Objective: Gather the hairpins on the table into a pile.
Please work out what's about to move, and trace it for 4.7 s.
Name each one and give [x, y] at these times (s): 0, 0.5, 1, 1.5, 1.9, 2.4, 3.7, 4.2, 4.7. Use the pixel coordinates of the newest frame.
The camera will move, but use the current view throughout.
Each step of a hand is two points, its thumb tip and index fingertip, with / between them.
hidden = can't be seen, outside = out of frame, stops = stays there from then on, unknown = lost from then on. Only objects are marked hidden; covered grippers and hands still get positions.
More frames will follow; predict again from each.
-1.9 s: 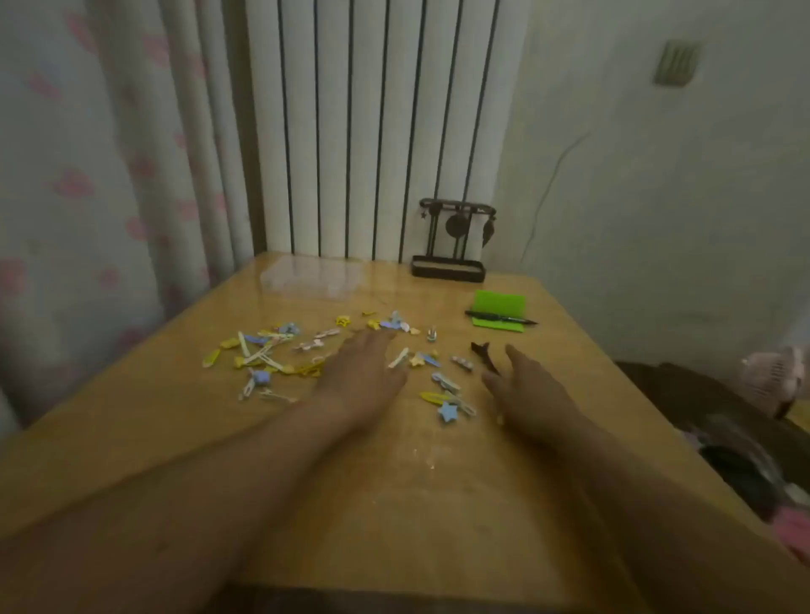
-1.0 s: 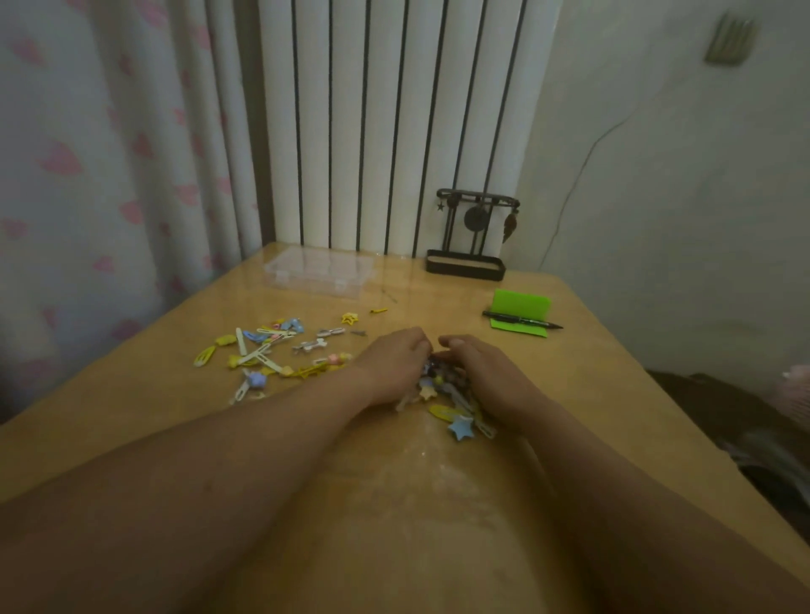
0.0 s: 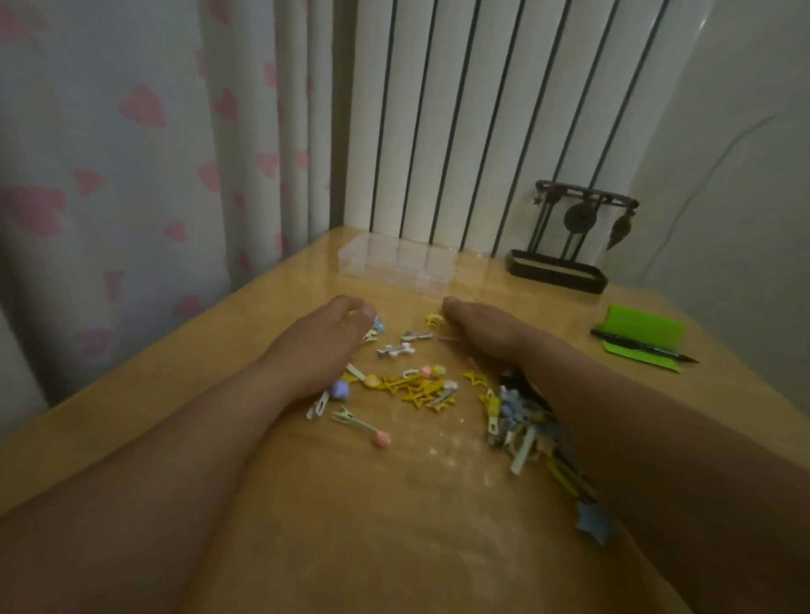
bunch of colorful hairpins: [421, 382] [408, 377] [377, 379] [430, 388] [442, 392] [461, 400] [482, 426] [476, 422] [471, 426]
long black hair clip: [516, 382] [516, 382] [515, 381] [513, 380] [513, 384] [501, 380] [528, 401] [525, 394] [509, 392]
left hand: [369, 303]/[368, 300] [357, 300]/[365, 293] [323, 288]/[345, 294] [364, 319]/[374, 310] [359, 302]/[366, 304] [436, 313]/[450, 325] [474, 317]/[461, 325] [488, 327]/[488, 351] [496, 345]/[498, 356]
right hand: [447, 298]/[448, 308] [432, 304]/[423, 319] [373, 316]/[370, 310] [525, 351]/[504, 357] [536, 343]/[506, 344] [535, 338]/[511, 346] [581, 520]/[561, 376] [496, 474]/[515, 359] [499, 366]/[487, 355]

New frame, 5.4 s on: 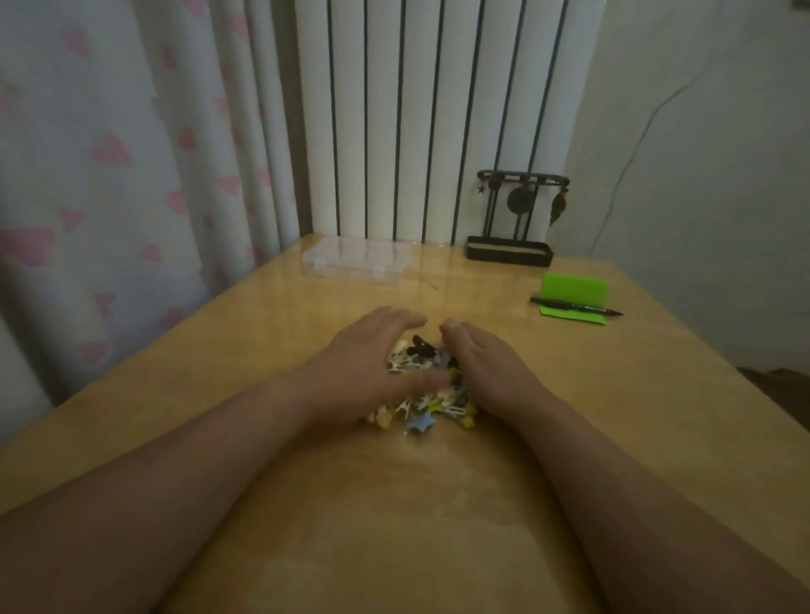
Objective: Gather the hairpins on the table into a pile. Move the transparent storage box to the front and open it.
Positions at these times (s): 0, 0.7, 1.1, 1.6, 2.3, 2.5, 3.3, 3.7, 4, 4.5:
transparent plastic storage box: [359, 260] [359, 260] [359, 260] [359, 260] [357, 256] [363, 262] [367, 266] [396, 291] [433, 308] [426, 305]
long black hair clip: [428, 349] [424, 346] [422, 344] [450, 355] stops
left hand: [448, 376]/[430, 317] [424, 322]/[429, 340] [405, 321]/[422, 337] [360, 308]/[392, 309] [326, 246]/[294, 239] [323, 246]/[305, 258] [327, 265]/[303, 277] [347, 282]/[332, 304] [370, 297]/[372, 313] [380, 301]/[371, 283]
right hand: [450, 322]/[437, 342] [439, 312]/[423, 338] [437, 307]/[417, 333] [471, 298]/[441, 314] [479, 291]/[444, 317] [478, 294]/[443, 321] [522, 289]/[495, 308] [509, 306]/[502, 309] [506, 310]/[506, 299] [483, 303]/[493, 298]

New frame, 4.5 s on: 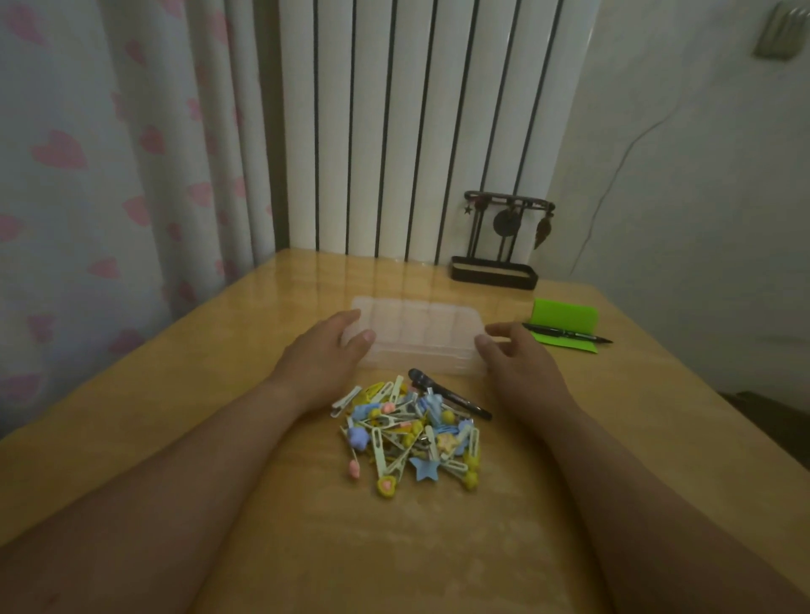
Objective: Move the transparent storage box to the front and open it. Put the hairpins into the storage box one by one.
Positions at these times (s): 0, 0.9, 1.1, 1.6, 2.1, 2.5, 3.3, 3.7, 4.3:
small hairpin with pink ornament: hidden hidden hidden hidden hidden hidden [387, 413] [387, 413] [405, 390]
left hand: [370, 331]/[358, 309] [378, 321]/[351, 331] [375, 294]/[352, 309] [373, 303]/[367, 289] [353, 297]/[356, 301] [333, 333]/[332, 339] [339, 316]/[320, 362] [354, 319]/[328, 366] [343, 320]/[333, 335]
right hand: [480, 334]/[488, 328] [467, 343]/[488, 331] [477, 341]/[484, 325] [479, 346]/[475, 355] [485, 351]/[479, 354] [477, 344]/[490, 345] [446, 343]/[438, 348] [409, 407]/[397, 392] [421, 386]/[416, 393]

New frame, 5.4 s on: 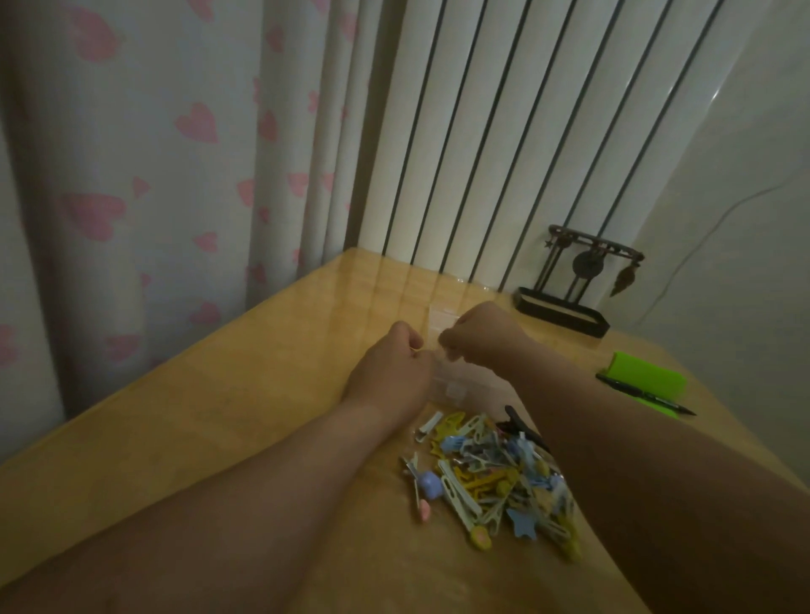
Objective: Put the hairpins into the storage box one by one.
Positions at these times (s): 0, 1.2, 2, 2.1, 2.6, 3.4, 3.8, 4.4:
pale green hairpin: hidden hidden [494, 387] [503, 341] [462, 356] [486, 384] stops
right hand: [447, 342]/[452, 355] [478, 426]/[477, 427] [488, 395]/[485, 392] [495, 352]/[494, 351] [463, 354]/[469, 358] [502, 406]/[491, 410] [472, 431]/[475, 421] [481, 422]/[479, 406]

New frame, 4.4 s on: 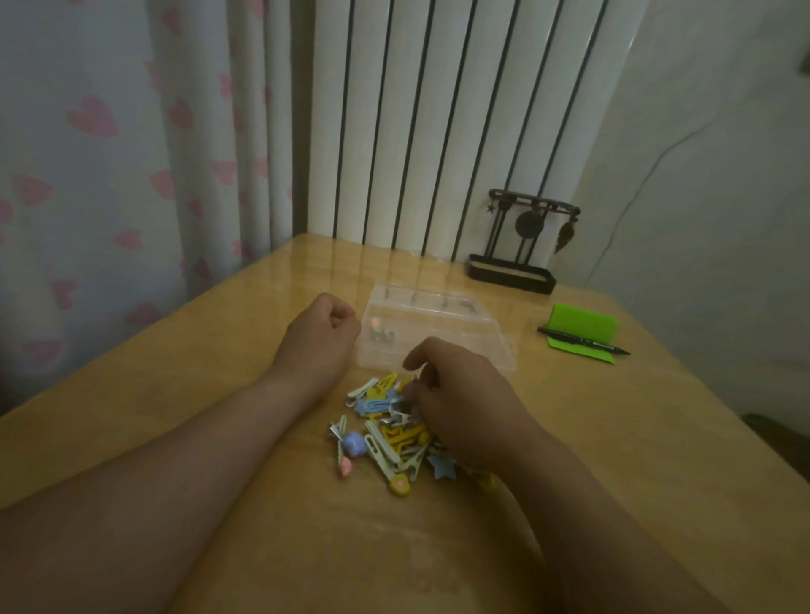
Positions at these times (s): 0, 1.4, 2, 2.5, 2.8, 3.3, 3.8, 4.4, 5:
transparent plastic storage box: [434, 324] [434, 324] [434, 324] [449, 339] [489, 354] [554, 375] stops
bunch of colorful hairpins: [399, 430] [399, 430] [399, 430] [399, 430] [419, 432] [429, 440] [437, 435] [430, 441] [430, 441]
small gray-blue hairpin: hidden [423, 314] [376, 316] [468, 365] stops
left hand: [351, 322]/[355, 317] [364, 325]/[367, 318] [365, 320]/[366, 316] [368, 322]/[376, 325] [388, 341]/[397, 339] [395, 361]/[413, 358] [395, 364]/[414, 361] [403, 363]/[420, 360] [389, 341]/[406, 341]
right hand: [406, 380]/[404, 366] [433, 315]/[440, 310] [379, 304]/[390, 313] [466, 334]/[456, 334] [492, 348]/[482, 346] [498, 349]/[488, 349] [526, 346]/[516, 335] [479, 427]/[477, 418] [456, 444]/[467, 442]

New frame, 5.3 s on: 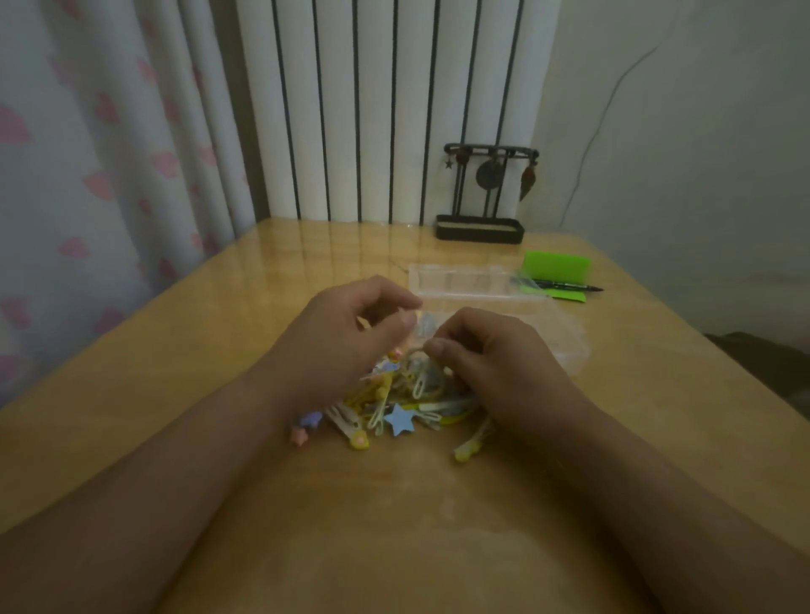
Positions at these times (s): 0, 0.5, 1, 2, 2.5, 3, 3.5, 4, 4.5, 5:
beaded loop with yellow charm: [419, 370] [423, 350] [462, 321] [437, 338] stops
blue snap hair clip: hidden hidden [448, 384] [448, 384] [448, 384] [445, 385] [434, 355] [480, 310] [466, 288] [431, 294]
left hand: [408, 315]/[420, 307] [416, 340]/[422, 341] [388, 307]/[393, 311] [368, 287]/[377, 294] [348, 290]/[355, 301] [354, 305]/[360, 322] [357, 307]/[363, 324] [373, 316]/[380, 320] [366, 310]/[372, 318] [368, 310]/[373, 320]
right hand: [433, 342]/[438, 353] [438, 337]/[433, 334] [485, 306]/[479, 298] [450, 326]/[448, 327] [449, 287]/[450, 301] [435, 373]/[436, 371] [427, 338]/[436, 348] [481, 295]/[492, 310] [467, 273]/[472, 284] [434, 301]/[440, 305]

